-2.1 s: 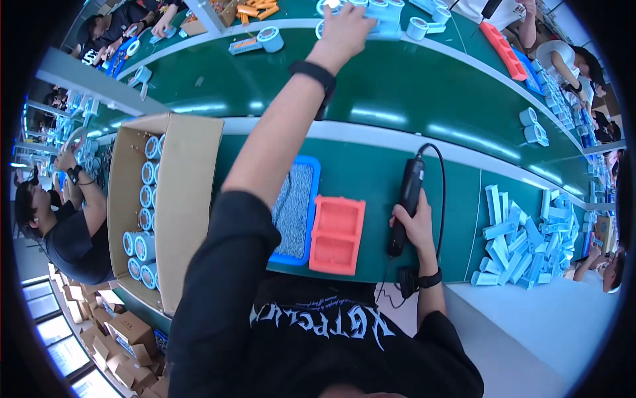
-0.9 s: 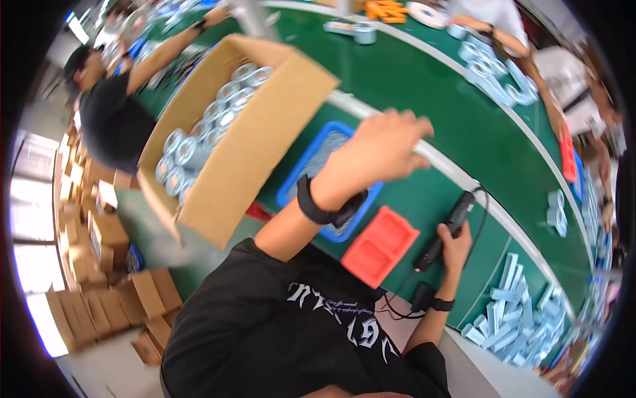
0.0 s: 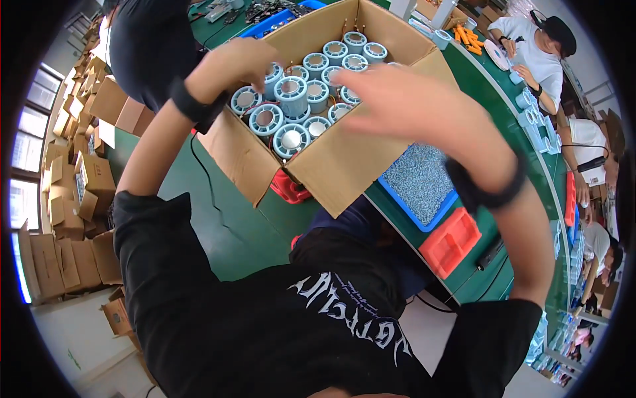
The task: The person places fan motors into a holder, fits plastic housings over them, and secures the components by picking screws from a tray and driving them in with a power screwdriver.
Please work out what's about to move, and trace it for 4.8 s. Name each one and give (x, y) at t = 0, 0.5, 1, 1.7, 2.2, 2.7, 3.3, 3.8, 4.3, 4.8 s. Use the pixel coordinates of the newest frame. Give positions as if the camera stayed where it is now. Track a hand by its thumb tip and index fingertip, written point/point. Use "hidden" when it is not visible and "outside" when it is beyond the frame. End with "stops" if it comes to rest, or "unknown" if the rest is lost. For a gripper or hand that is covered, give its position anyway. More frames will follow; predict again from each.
light blue cylindrical fan motor: (270, 80) (277, 83) (283, 72) (441, 262) (439, 256) (443, 242) (442, 228) (444, 232) (432, 226) hidden
light blue cylindrical fan motor: (291, 95) (304, 90) (584, 195) (476, 245) (463, 228) (461, 218) (475, 214) stops
left hand: (266, 78)/(279, 61) (261, 81)/(282, 63) (261, 78)/(293, 55) (426, 270)/(456, 258) (422, 263)/(447, 253) (426, 249)/(449, 239) (428, 240)/(449, 226) (421, 234)/(445, 226) (407, 226)/(429, 214) (414, 231)/(435, 220)
right hand: (353, 119)/(342, 83) (319, 105)/(310, 81) (583, 224)/(598, 164) (473, 243)/(476, 225) (459, 238)/(467, 220) (458, 233)/(468, 211) (528, 252)/(527, 229) (538, 258)/(533, 233) (531, 269)/(524, 238) (507, 230)/(509, 213)

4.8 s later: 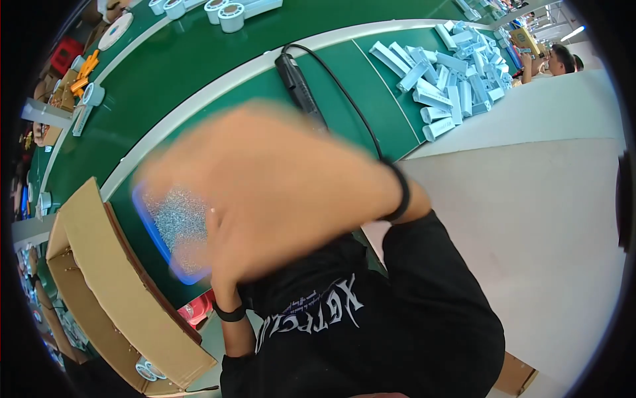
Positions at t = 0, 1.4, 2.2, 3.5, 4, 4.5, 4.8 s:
light blue plastic handle housing: hidden (275, 131) (218, 116) (205, 159) (211, 165) (203, 183) (200, 197)
left hand: (254, 236)/(242, 210) (225, 185)/(226, 168) (224, 157)/(226, 151) (232, 170)/(230, 160) (239, 188)/(218, 159) (239, 187)/(221, 164) (241, 187)/(223, 163)
right hand: (213, 238)/(194, 198) (290, 113)/(269, 86) (238, 137)/(232, 103) (236, 171)/(221, 140) (246, 174)/(238, 152) (246, 176)/(226, 159) (245, 175)/(224, 164)

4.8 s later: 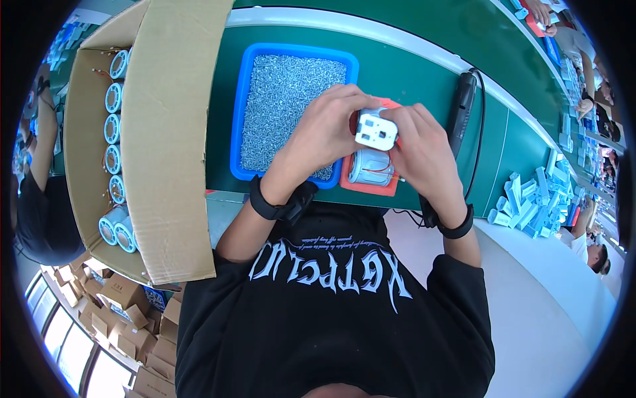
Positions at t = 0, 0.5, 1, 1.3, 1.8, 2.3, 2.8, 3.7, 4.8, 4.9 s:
light blue plastic handle housing: (376, 129) (410, 130) stops
light blue plastic handle housing: hidden hidden hidden (491, 156) (485, 163) (483, 212) (437, 222) (392, 182) stops
light blue plastic handle housing: hidden hidden (509, 174) (497, 143) stops
left hand: (374, 138)/(379, 107) (359, 140)/(362, 105) (365, 183)/(378, 163) (363, 179)/(372, 168) (371, 180)/(377, 175) (378, 182)/(392, 176) (374, 182)/(387, 178) (362, 183)/(374, 148) (355, 184)/(367, 146) (352, 182)/(362, 145)
right hand: (390, 136)/(388, 113) (480, 142)/(498, 127) (493, 159)/(506, 161) (480, 149)/(492, 137) (487, 175)/(498, 163) (479, 221)/(504, 184) (419, 236)/(454, 197) (375, 185)/(384, 161) (360, 341)/(344, 332) (347, 366)/(324, 361)

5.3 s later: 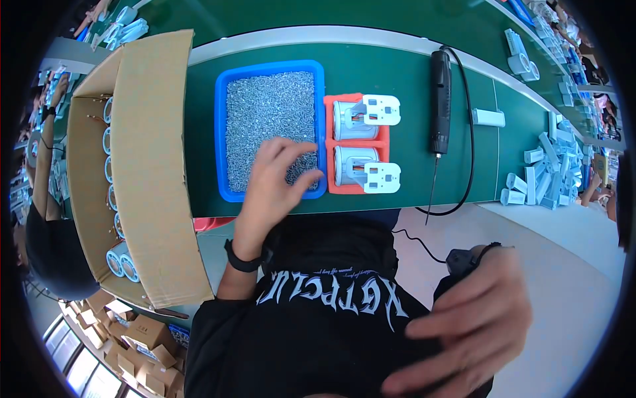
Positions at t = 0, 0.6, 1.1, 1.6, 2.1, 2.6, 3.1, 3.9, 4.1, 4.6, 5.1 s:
black power screwdriver: (440, 101) (440, 101) (440, 101) (440, 101) (440, 101) (440, 101) (440, 101) (451, 109) (556, 169) (611, 259) (582, 222)
light blue plastic handle housing: (375, 174) (375, 174) (375, 174) (375, 174) (375, 174) (375, 174) (375, 174) (375, 174) (375, 174) (375, 174) (390, 177)
pair of assembled blue fans: (520, 59) (520, 59) (511, 52) (497, 43) (532, 69) (495, 70) (488, 77) (495, 84) stops
left hand: (320, 182)/(318, 150) (299, 158)/(299, 155) (295, 161)/(290, 162) (289, 161)/(286, 162) (291, 166)/(288, 166) (291, 163)/(288, 161) (284, 172)/(284, 167) (325, 170)/(325, 163) (337, 169)/(339, 159) (364, 175)/(368, 165) (369, 179)/(376, 171)
right hand: (442, 363)/(416, 374) (425, 102)/(452, 99) (505, 49)/(525, 52) (486, 56)/(499, 46) (495, 79)/(528, 74) (479, 83)/(501, 78) (476, 95)/(497, 83) (441, 110)/(453, 92) (566, 175)/(574, 129) unknown

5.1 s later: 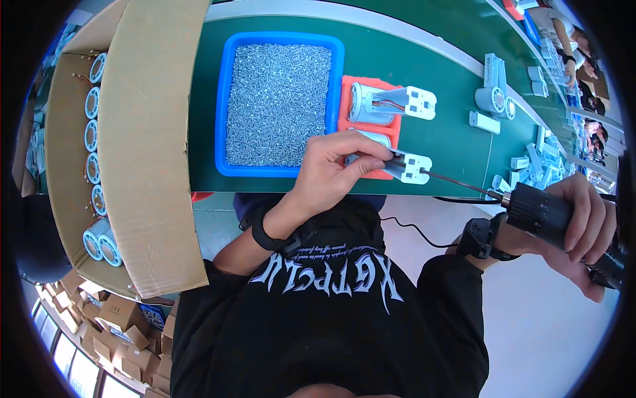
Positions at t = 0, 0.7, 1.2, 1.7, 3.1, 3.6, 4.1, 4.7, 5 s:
black power screwdriver: (568, 229) (560, 247) (542, 254) (538, 244) (542, 229) (566, 225) (547, 237) (532, 231) (531, 231)
left hand: (376, 164)/(385, 156) (368, 168)/(383, 163) (307, 151)/(312, 143) (314, 139)/(315, 135) (365, 154)/(371, 148) (367, 166)/(372, 158) (347, 156)/(349, 142) (306, 142)/(309, 139) (320, 147)/(323, 141)
right hand: (598, 302)/(595, 263) (574, 329)/(608, 277) (547, 339)/(576, 312) (539, 330)/(556, 305) (566, 302)/(565, 279) unknown

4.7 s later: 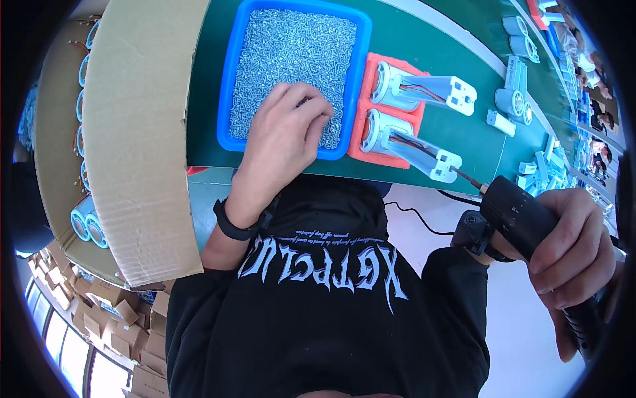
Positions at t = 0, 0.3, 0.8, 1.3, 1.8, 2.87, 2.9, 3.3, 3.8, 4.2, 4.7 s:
black power screwdriver: (552, 249) (550, 248) (552, 233) (568, 258) (572, 243) (547, 258) (546, 258) (543, 266) (552, 257) (599, 271) (602, 205)
left hand: (321, 119)/(324, 117) (336, 127)/(340, 121) (382, 134)/(388, 128) (379, 136)/(386, 128) (386, 146)/(395, 141) (327, 121)/(325, 118) (329, 121)/(327, 118) (384, 133)/(388, 131) (382, 136)/(388, 131) (388, 114)/(400, 106) (409, 100)/(419, 90)
right hand: (546, 337)/(560, 303) (545, 348)/(560, 312) (558, 330)/(579, 288) (572, 337)/(592, 313) (579, 322)/(598, 289) (546, 338)/(566, 326) (548, 335)/(567, 326) (540, 331)/(569, 340) (556, 336)/(584, 329) unknown

